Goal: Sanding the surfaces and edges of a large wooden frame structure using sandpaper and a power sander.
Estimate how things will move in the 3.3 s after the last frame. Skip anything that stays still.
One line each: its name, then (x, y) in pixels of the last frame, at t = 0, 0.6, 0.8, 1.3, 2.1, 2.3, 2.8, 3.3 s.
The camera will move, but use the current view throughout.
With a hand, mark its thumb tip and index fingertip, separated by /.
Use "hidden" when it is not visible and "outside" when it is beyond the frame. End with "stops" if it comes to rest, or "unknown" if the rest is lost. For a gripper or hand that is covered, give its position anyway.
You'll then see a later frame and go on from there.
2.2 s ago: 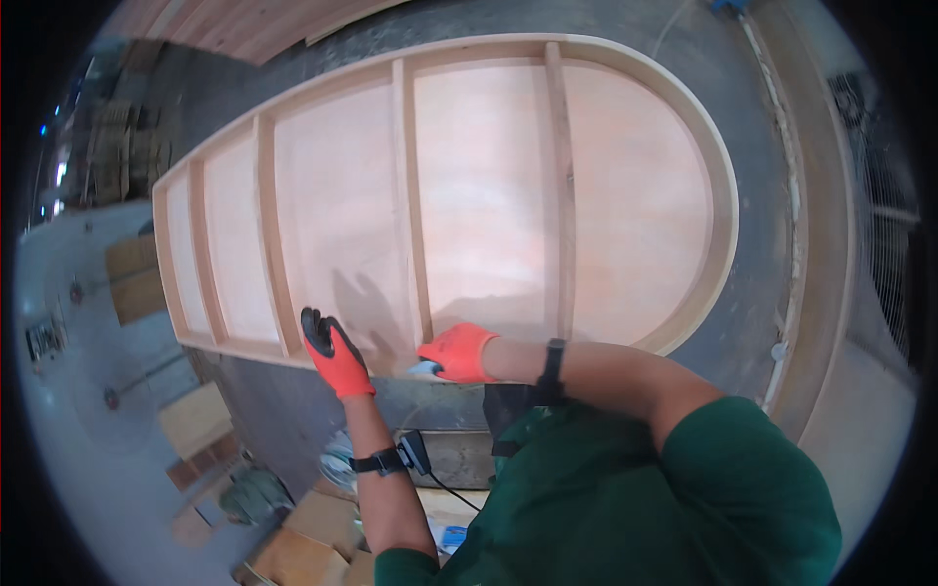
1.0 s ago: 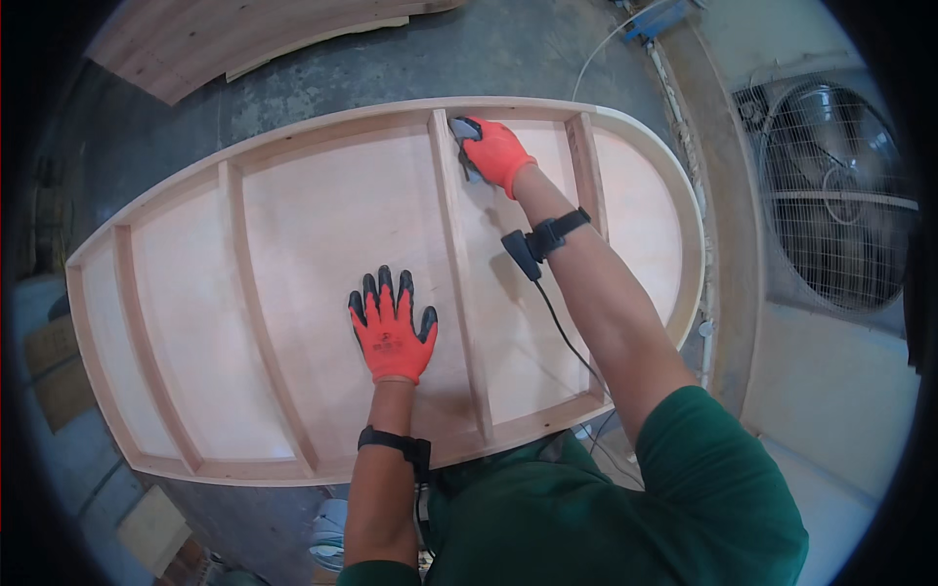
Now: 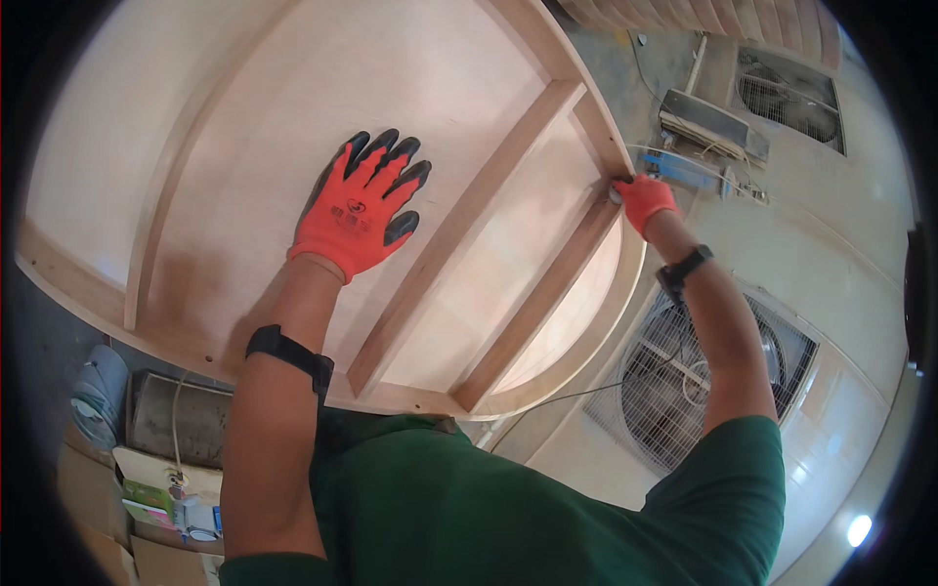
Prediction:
folded gray-blue sandpaper: (616, 192) (606, 195) (613, 192) (597, 211) (618, 192) (591, 217) (591, 215) (456, 408)
right hand: (631, 207)/(618, 185) (621, 206)/(618, 198) (623, 200)/(622, 193) (615, 214)/(612, 210) (627, 192)/(623, 187) (603, 225)/(601, 224) (601, 220)/(600, 214) (471, 424)/(463, 402)

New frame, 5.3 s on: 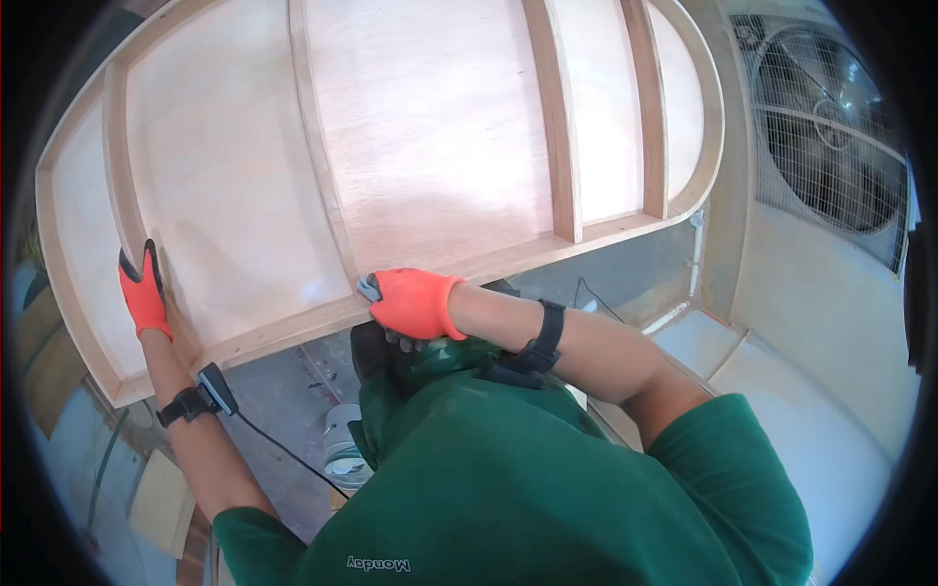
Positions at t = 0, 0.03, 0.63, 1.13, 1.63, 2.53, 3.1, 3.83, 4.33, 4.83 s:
folded gray-blue sandpaper: (369, 287) (376, 284) (384, 254) outside (371, 232) (241, 232) (132, 77) (202, 370) (238, 347) (400, 261)
left hand: (150, 240)/(129, 236) (155, 236)/(132, 233) (157, 235)/(148, 239) (156, 242)/(150, 248) (162, 243)/(152, 247) (148, 245)/(144, 228) (133, 216)/(117, 186) (122, 212)/(107, 179) (129, 207)/(119, 177) (102, 326)/(89, 313)
right hand: (385, 304)/(385, 303) (385, 305)/(387, 309) (413, 249)/(380, 254) outside (388, 233)/(367, 229) (244, 258)/(239, 222) (127, 98)/(135, 93) (220, 377)/(219, 366) (247, 355)/(248, 339) (408, 275)/(407, 255)

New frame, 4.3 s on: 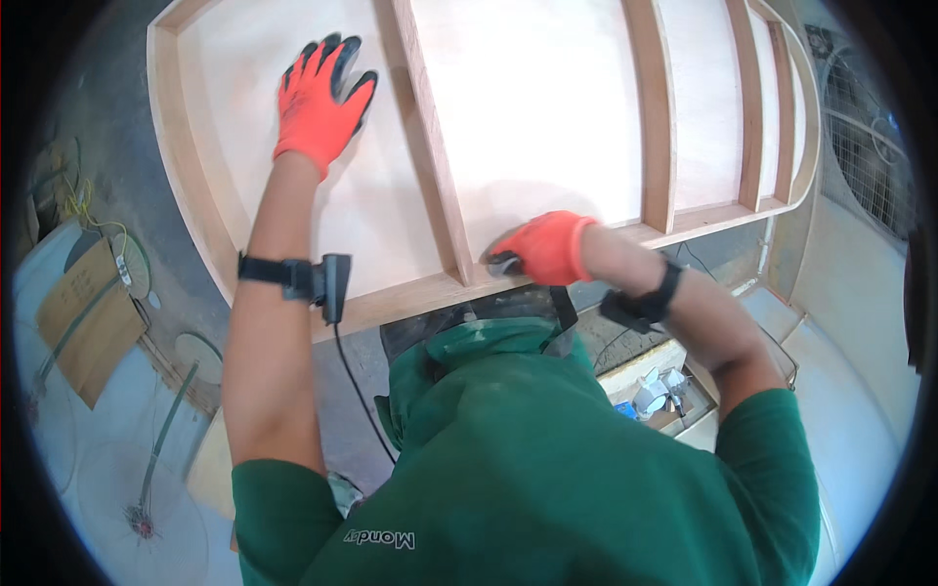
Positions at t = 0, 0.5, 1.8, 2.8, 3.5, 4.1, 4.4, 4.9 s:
folded gray-blue sandpaper: (503, 264) (669, 200) (341, 267) outside (528, 275) (566, 372) (574, 394) (584, 380)
left hand: (364, 78)/(345, 40) (218, 254)/(197, 237) (271, 240)/(265, 225) (261, 222)/(248, 214) (277, 182)/(268, 171) (253, 197)/(246, 197) (302, 159)/(281, 156) (456, 90)/(403, 85)
right hand: (527, 270)/(511, 256) (683, 212)/(668, 197) (362, 270)/(337, 273) outside (546, 299)/(538, 269) (509, 416)/(509, 403) (570, 403)/(574, 393) (581, 387)/(581, 378)

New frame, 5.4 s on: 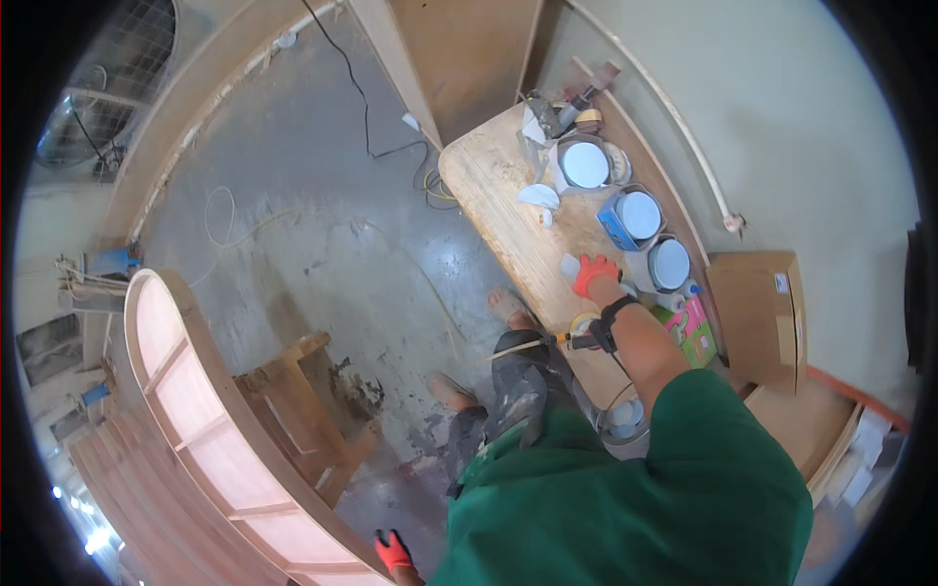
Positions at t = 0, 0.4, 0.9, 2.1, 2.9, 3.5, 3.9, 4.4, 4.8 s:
folded light blue sandpaper disc: (538, 195) (540, 192) (501, 188) (360, 575) (324, 574) outside (309, 578) (239, 511) (204, 465)
left hand: (388, 531)/(377, 529) (455, 559)/(454, 555) (476, 508)/(462, 503) (383, 561)/(381, 549) (338, 565)/(335, 554) (323, 546)/(325, 550) (330, 548)/(331, 555) (350, 558)/(352, 565) (360, 565)/(364, 571)
right hand: (577, 282)/(584, 255) (545, 187)/(546, 183) (508, 179)/(496, 165) (350, 559)/(345, 560) (331, 557)/(325, 562) outside (308, 572)/(305, 568) (240, 505)/(238, 502) (204, 459)/(203, 456)

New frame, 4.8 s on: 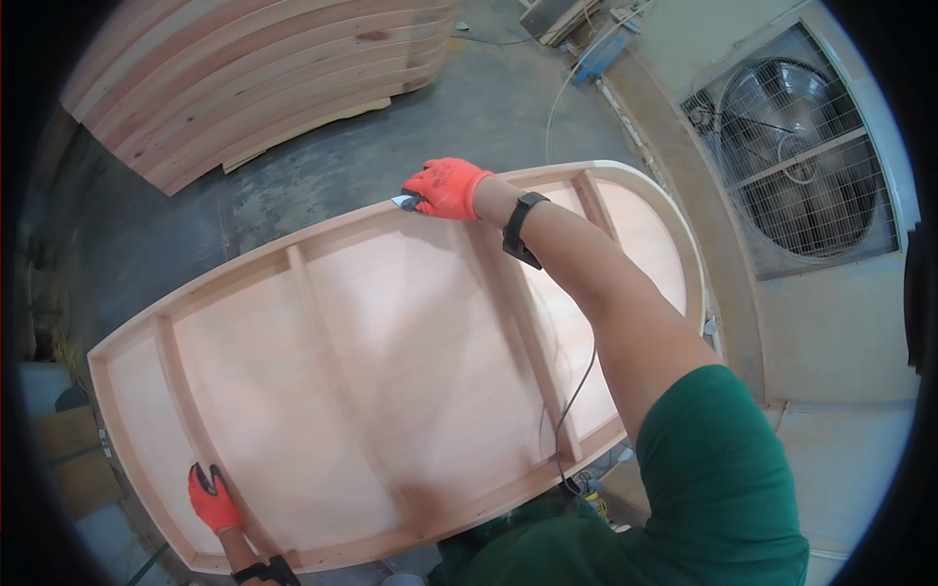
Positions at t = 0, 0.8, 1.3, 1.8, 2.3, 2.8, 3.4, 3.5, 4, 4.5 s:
folded light blue sandpaper disc: (407, 201) (581, 163) (683, 270) (675, 251) (605, 171) (688, 315) (651, 384) (648, 390) (591, 438) (505, 488)
left hand: (210, 472)/(195, 466) (519, 313)/(480, 290) (506, 308)/(473, 283) (504, 312)/(469, 289) (503, 317)/(469, 292) (472, 349)/(455, 307) (395, 445)/(388, 408) (397, 442)/(392, 408) (425, 435)/(424, 407) (174, 443)/(144, 414)
right hand: (418, 206)/(416, 196) (591, 168)/(582, 159) (681, 279)/(686, 276) (673, 258)/(678, 243) (611, 179)/(601, 165) (684, 315)/(683, 320) (655, 380)/(647, 387) (648, 387)/(640, 394) (578, 432)/(572, 433) (494, 485)/(502, 485)

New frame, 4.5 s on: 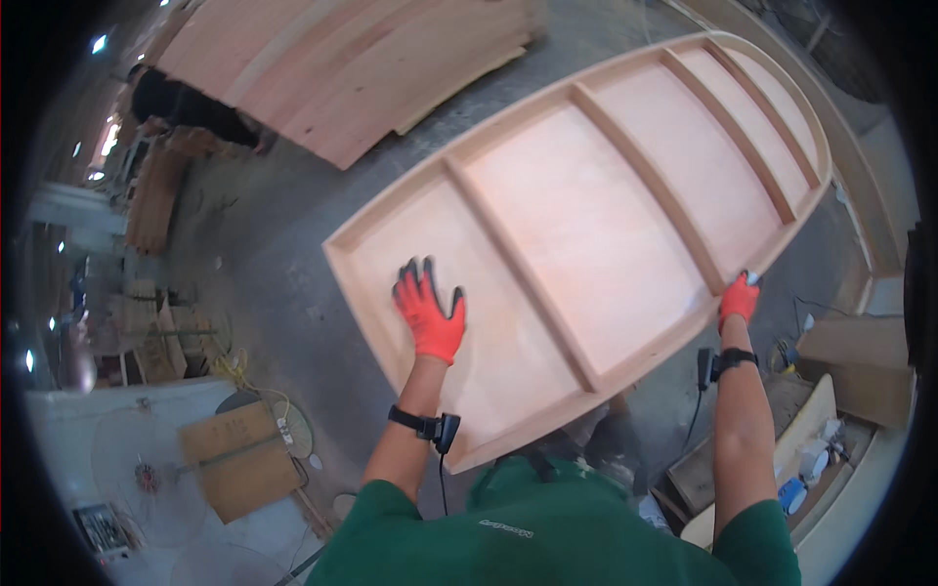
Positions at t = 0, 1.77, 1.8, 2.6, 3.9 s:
folded light blue sandpaper disc: (750, 277) (416, 449) (421, 444) (452, 405) (360, 284)
left hand: (458, 293)/(426, 260) (407, 405)/(426, 410) (404, 416)/(425, 417) (463, 422)/(459, 393) (363, 281)/(353, 290)
right hand: (744, 269)/(746, 283) (406, 462)/(438, 450) (401, 458)/(435, 442) (484, 468)/(484, 437) (577, 378)/(589, 336)

